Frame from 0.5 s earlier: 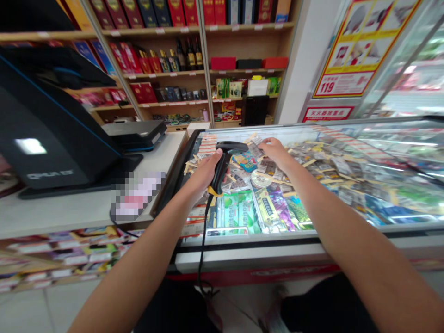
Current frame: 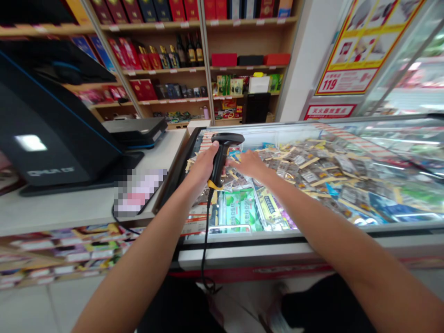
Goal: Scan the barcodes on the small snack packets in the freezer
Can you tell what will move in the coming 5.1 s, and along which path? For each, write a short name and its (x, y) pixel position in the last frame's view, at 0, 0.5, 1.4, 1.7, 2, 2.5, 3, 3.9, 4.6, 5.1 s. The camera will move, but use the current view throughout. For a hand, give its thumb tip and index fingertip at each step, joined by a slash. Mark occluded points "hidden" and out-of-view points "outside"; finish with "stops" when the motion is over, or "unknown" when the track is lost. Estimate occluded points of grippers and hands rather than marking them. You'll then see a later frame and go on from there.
black and yellow barcode scanner: (220, 156) (222, 159) (223, 159) (223, 160) (222, 161) (211, 153) (210, 153) (209, 157) (208, 154) (209, 159)
small clear snack packet: hidden hidden (245, 160) (246, 155) (251, 151) (265, 150) hidden hidden hidden hidden
left hand: (218, 137)/(226, 158) (223, 139)/(228, 164) (223, 142)/(227, 161) (222, 142)/(227, 161) (222, 143)/(227, 161) (207, 133)/(217, 152) (206, 135)/(215, 153) (206, 138)/(216, 155) (206, 137)/(215, 154) (209, 141)/(216, 160)
right hand: (227, 161)/(236, 162) (232, 167)/(236, 157) (252, 160)/(240, 158) (249, 150)/(243, 152) (250, 150)/(244, 143) (271, 143)/(269, 133) (219, 161)/(227, 167) (241, 155)/(249, 149) (247, 159)/(250, 150) (228, 174)/(232, 164)

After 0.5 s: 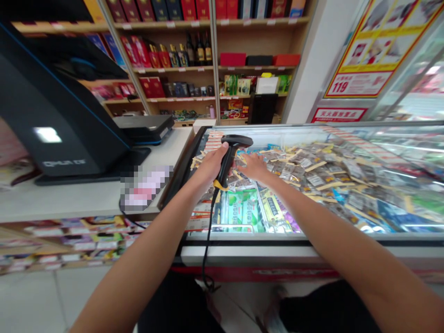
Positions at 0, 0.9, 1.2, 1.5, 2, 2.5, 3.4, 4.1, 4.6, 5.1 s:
black and yellow barcode scanner: (228, 157) (229, 158) (228, 159) (228, 159) (217, 151) (216, 151) (215, 155) (215, 152) (215, 157) (218, 160)
small clear snack packet: hidden (250, 160) (251, 155) (257, 151) (270, 151) hidden hidden hidden hidden hidden
small clear snack packet: hidden hidden hidden hidden hidden hidden hidden hidden (231, 175) (244, 167)
left hand: (230, 138)/(233, 163) (229, 140)/(233, 160) (229, 141)/(233, 160) (229, 142)/(233, 160) (215, 132)/(223, 150) (213, 133)/(221, 151) (213, 136)/(222, 154) (213, 135)/(221, 152) (216, 139)/(222, 158) (222, 143)/(225, 163)
right hand: (237, 167)/(241, 157) (257, 160)/(245, 157) (255, 151)/(249, 151) (256, 150)/(250, 143) (277, 144)/(276, 134) (224, 159)/(231, 166) (246, 155)/(254, 149) (252, 159)/(255, 150) (233, 173)/(237, 164) (247, 167)/(244, 156)

